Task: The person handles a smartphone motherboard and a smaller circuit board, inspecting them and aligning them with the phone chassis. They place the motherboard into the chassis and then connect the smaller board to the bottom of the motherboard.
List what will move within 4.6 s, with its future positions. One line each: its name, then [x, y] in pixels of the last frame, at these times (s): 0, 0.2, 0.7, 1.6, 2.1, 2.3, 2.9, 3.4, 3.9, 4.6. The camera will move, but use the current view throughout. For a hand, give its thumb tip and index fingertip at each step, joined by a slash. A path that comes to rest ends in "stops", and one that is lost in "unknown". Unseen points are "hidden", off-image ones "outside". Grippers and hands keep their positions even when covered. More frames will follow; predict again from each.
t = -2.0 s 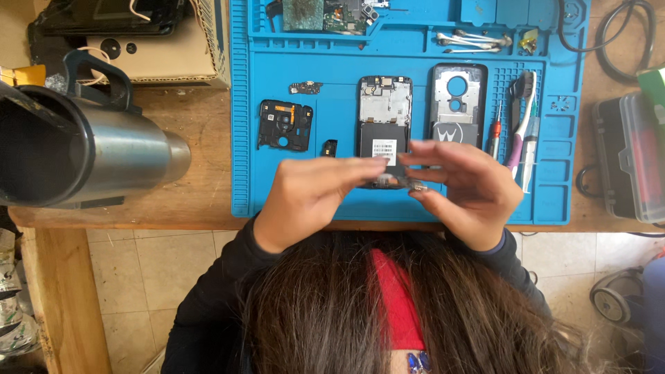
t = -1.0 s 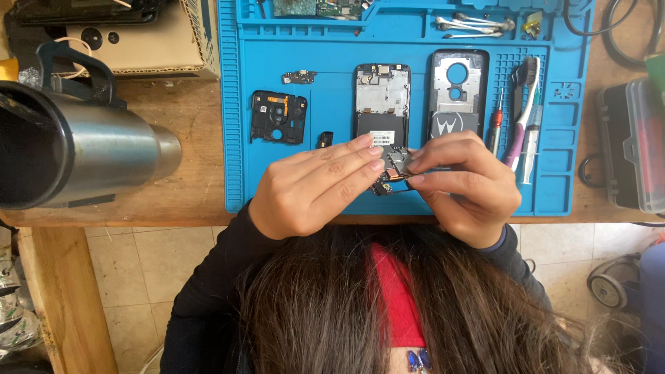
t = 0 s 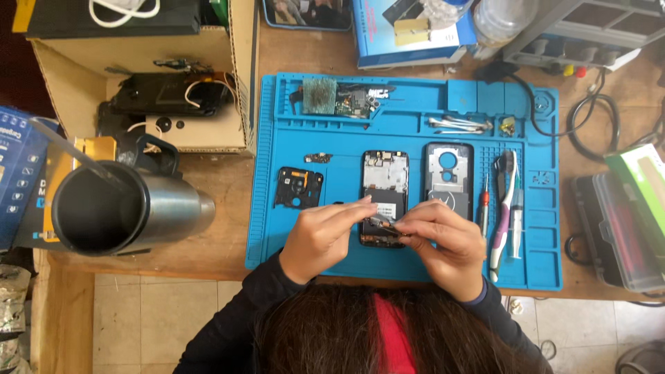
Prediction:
left hand: [346, 211]/[375, 209] [351, 211]/[376, 211] [364, 215]/[375, 212] [364, 235]/[384, 226] [361, 234]/[381, 225] [367, 237]/[383, 229] [365, 249]/[385, 238] [363, 256]/[385, 246] stops
right hand: [396, 233]/[396, 228] [398, 231]/[397, 224] [407, 219]/[398, 218] [404, 230]/[411, 232] [404, 235]/[417, 237] [401, 234]/[413, 235] [406, 231]/[414, 234] [411, 234]/[412, 244] stops

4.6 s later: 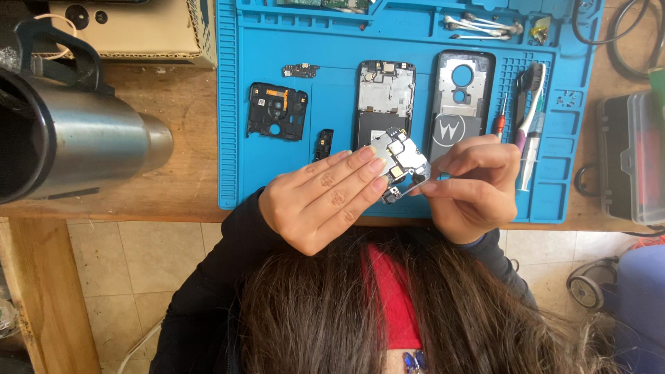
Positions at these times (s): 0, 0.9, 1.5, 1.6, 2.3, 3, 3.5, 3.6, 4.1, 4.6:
smartphone motherboard: [397, 163] [401, 170] [394, 170] [395, 170] [384, 145] [413, 108] [385, 89] [382, 88] [386, 81] [388, 81]
left hand: [364, 199]/[392, 186] [359, 172]/[379, 168] [364, 168]/[370, 154] [365, 168]/[371, 154] [361, 146]/[362, 135] [384, 136]/[396, 64] [367, 119]/[369, 59] [368, 115]/[370, 59] [363, 112]/[366, 57] [363, 97]/[367, 56]
right hand: [420, 171]/[424, 183] [414, 186]/[438, 188] [427, 163]/[440, 140] [430, 162]/[438, 138] [418, 156]/[455, 121] [428, 137]/[458, 80] [404, 124]/[409, 66] [404, 121]/[409, 64] [406, 108]/[409, 57] [407, 106]/[412, 52]

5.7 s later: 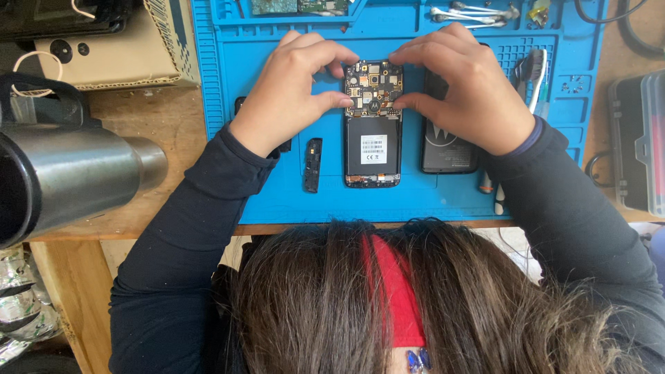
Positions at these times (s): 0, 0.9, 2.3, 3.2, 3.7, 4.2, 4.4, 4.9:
smartphone motherboard: [373, 88] [372, 90] [374, 90] [375, 75] [372, 69] stops
left hand: [350, 105]/[354, 61] [350, 104]/[355, 64] [353, 109]/[357, 68] [363, 130]/[358, 60] [362, 135]/[356, 60] [357, 146]/[358, 63] stops
right hand: [392, 104]/[394, 59] [397, 109]/[392, 51] [409, 110]/[394, 71] [414, 81]/[400, 69] [384, 118]/[361, 97] [378, 124]/[356, 102] [374, 132]/[354, 106] [384, 132]/[354, 113]

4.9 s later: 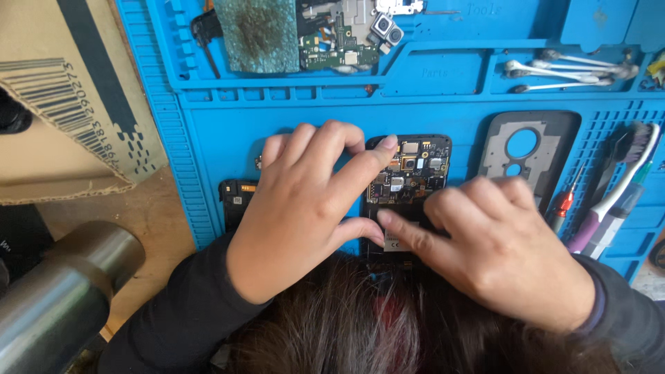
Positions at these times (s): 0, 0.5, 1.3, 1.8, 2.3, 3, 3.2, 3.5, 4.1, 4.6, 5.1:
left hand: [383, 244]/[388, 146] [381, 238]/[390, 144] [386, 238]/[391, 145] [418, 201]/[419, 141] [411, 207]/[417, 132] [406, 210]/[430, 138] [408, 207]/[429, 128] [420, 203]/[434, 148] [391, 324]/[423, 351] [335, 373]/outside [306, 263]/[327, 265]
right hand: [419, 237]/[380, 212] [440, 231]/[424, 204] [436, 217]/[421, 192] [438, 222]/[436, 201] [448, 220]/[422, 197] [458, 220]/[438, 201] [461, 222]/[448, 209] [471, 264]/[469, 251] [549, 295]/[493, 263] [549, 341]/[520, 356] outside

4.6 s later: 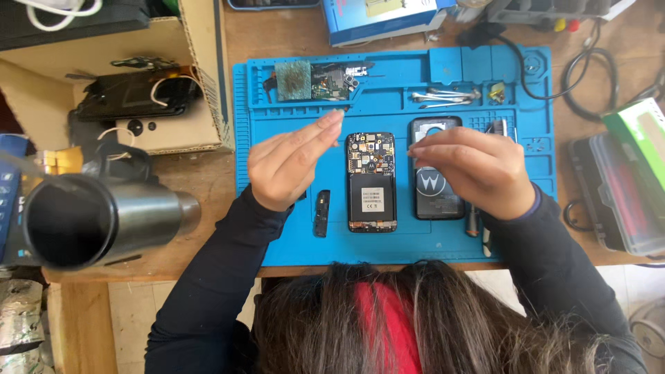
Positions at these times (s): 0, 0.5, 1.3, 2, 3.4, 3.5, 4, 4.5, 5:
small narrow circuit board: hidden hidden hidden hidden [389, 223] [388, 229] [371, 252] [383, 231] [387, 216]
black plastic cover with orange flex strip: [288, 172] [288, 172] [288, 172] [312, 189] [297, 176] stops
left hand: [326, 134]/[346, 130] [318, 172]/[328, 151] [317, 147]/[311, 138] [329, 156]/[327, 154] [399, 216]/[398, 173] [388, 177]/[388, 124] [394, 170]/[379, 137] [381, 191]/[389, 159] [367, 242]/[368, 235]
right hand: [425, 151]/[411, 155] [454, 217]/[453, 193] [400, 274]/[395, 266] [393, 253]/[385, 236] [411, 227]/[409, 226] [416, 238]/[417, 230] [438, 249]/[435, 233] [420, 232]/[421, 225] [396, 216]/[395, 216]

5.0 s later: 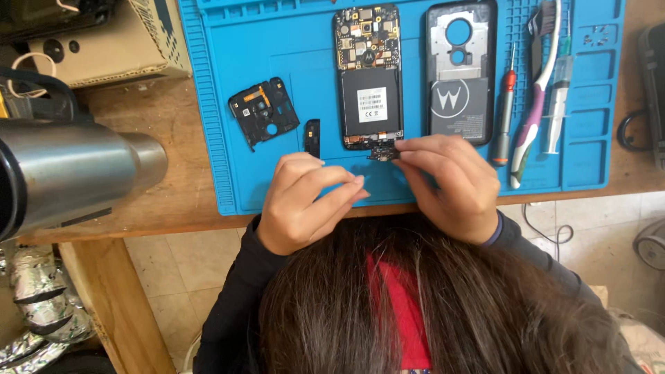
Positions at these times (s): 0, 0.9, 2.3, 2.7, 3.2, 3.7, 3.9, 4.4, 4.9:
small narrow circuit board: [386, 154] [372, 156] [371, 165] [370, 167] [372, 163] [350, 188] [343, 181] [326, 166] [348, 177]
left hand: [362, 191]/[363, 184] [352, 158]/[357, 152] [356, 160]/[358, 157] [363, 172]/[359, 160] [359, 166]/[354, 152] [360, 177]/[361, 168] [358, 174]/[358, 177] [330, 174]/[315, 166] [334, 171]/[324, 185]
right hand: [399, 155]/[397, 156] [385, 153]/[393, 144] [391, 165]/[401, 155] [392, 163]/[396, 152] [392, 165]/[390, 149] [367, 184]/[360, 183] [368, 187]/[361, 184] [371, 178]/[370, 170] [367, 200]/[366, 171]

